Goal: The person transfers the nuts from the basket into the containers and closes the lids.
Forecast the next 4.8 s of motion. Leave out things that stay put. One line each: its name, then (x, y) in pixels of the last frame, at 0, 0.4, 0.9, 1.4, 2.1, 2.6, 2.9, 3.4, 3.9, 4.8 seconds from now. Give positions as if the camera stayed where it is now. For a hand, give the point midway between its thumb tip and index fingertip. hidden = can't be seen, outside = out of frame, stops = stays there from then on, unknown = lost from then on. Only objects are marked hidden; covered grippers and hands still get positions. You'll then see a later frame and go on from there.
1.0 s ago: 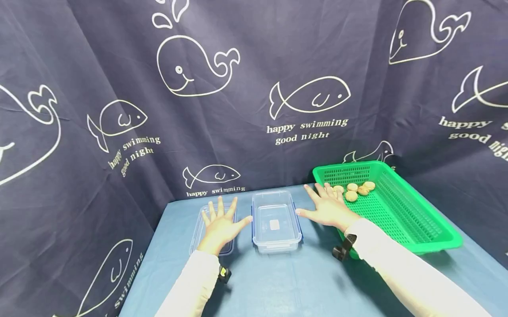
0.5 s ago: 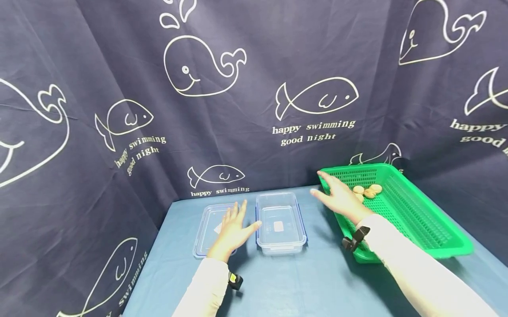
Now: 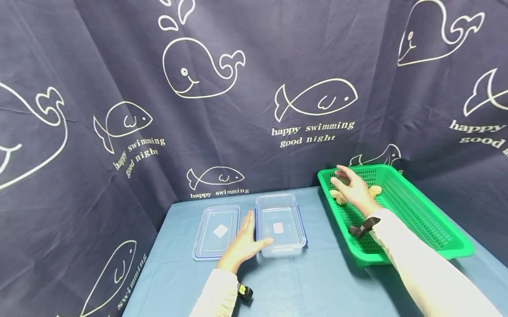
pale walnut: (376, 189) (376, 189) (376, 189) (376, 189) (376, 189) (367, 190) (362, 192) (360, 193) (359, 186) (345, 182)
right hand: (340, 172) (349, 169) (368, 168) (383, 172) (383, 182) (373, 188) (368, 190) (365, 188) (364, 182) (350, 177)

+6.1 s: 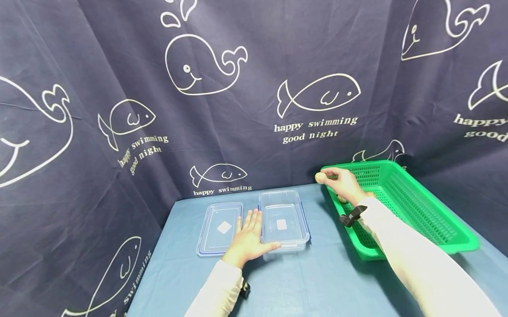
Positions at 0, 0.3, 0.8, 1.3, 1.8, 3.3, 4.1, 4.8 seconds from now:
pale walnut: (321, 178) (315, 178) (304, 181) (289, 186) (279, 191) (272, 202) (277, 236) (277, 236)
right hand: (326, 174) (320, 175) (308, 179) (294, 184) (284, 188) (274, 200) (276, 199) (296, 177)

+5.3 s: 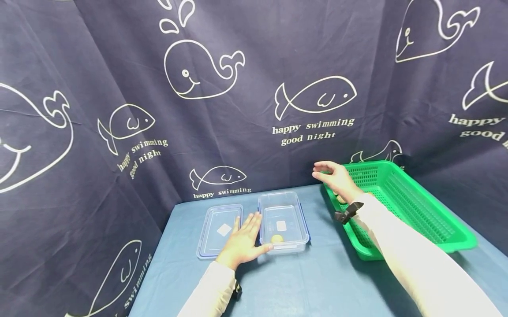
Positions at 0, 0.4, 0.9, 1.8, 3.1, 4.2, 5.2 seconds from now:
darker brown walnut: (369, 197) (369, 197) (369, 197) (369, 197) (368, 197) (360, 183) (333, 176)
right hand: (319, 169) (338, 166) (359, 168) (371, 180) (373, 194) (367, 179) (340, 173)

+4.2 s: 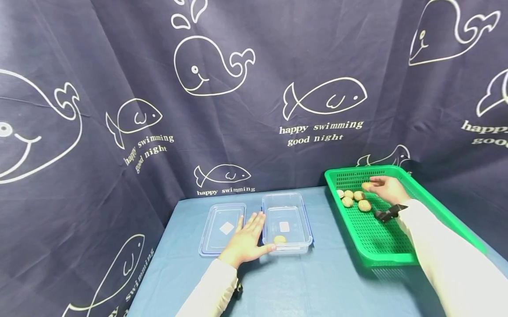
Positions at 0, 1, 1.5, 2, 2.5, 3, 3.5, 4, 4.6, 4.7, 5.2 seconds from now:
darker brown walnut: (367, 187) (340, 179) (329, 181) (321, 183) (310, 187) (298, 190) (290, 195) (282, 200) (276, 205) (276, 206) (274, 225)
right hand: (374, 183) (346, 176) (335, 178) (325, 180) (314, 183) (303, 187) (293, 191) (284, 197) (278, 201) stops

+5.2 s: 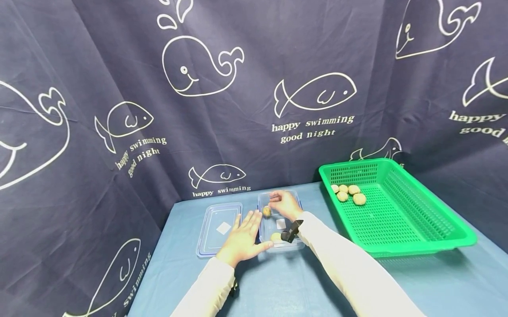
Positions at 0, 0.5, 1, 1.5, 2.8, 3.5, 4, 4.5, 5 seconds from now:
large pale walnut: (360, 199) (360, 199) (360, 199) (360, 199) (360, 199) (360, 199) (359, 200) (356, 195) (350, 188)
right hand: (274, 201) (277, 194) (294, 184) (316, 174) (358, 179) (363, 188) (366, 194) (363, 190) (358, 181)

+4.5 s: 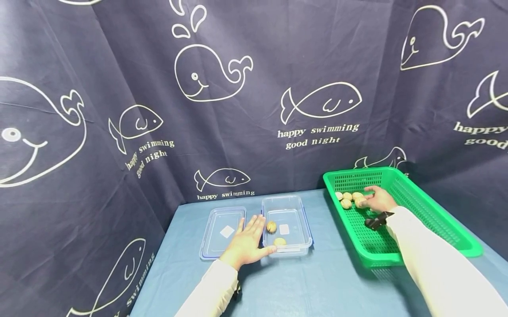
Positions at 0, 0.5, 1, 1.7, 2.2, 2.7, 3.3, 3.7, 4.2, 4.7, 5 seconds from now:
large pale walnut: (360, 202) (355, 194) (343, 188) (327, 183) (310, 184) (297, 190) (285, 198) (277, 202) (272, 205) (270, 207) (268, 207)
right hand: (367, 197) (362, 188) (350, 182) (333, 178) (316, 180) (303, 186) (290, 194) (282, 199) (277, 201) (275, 202) (275, 204)

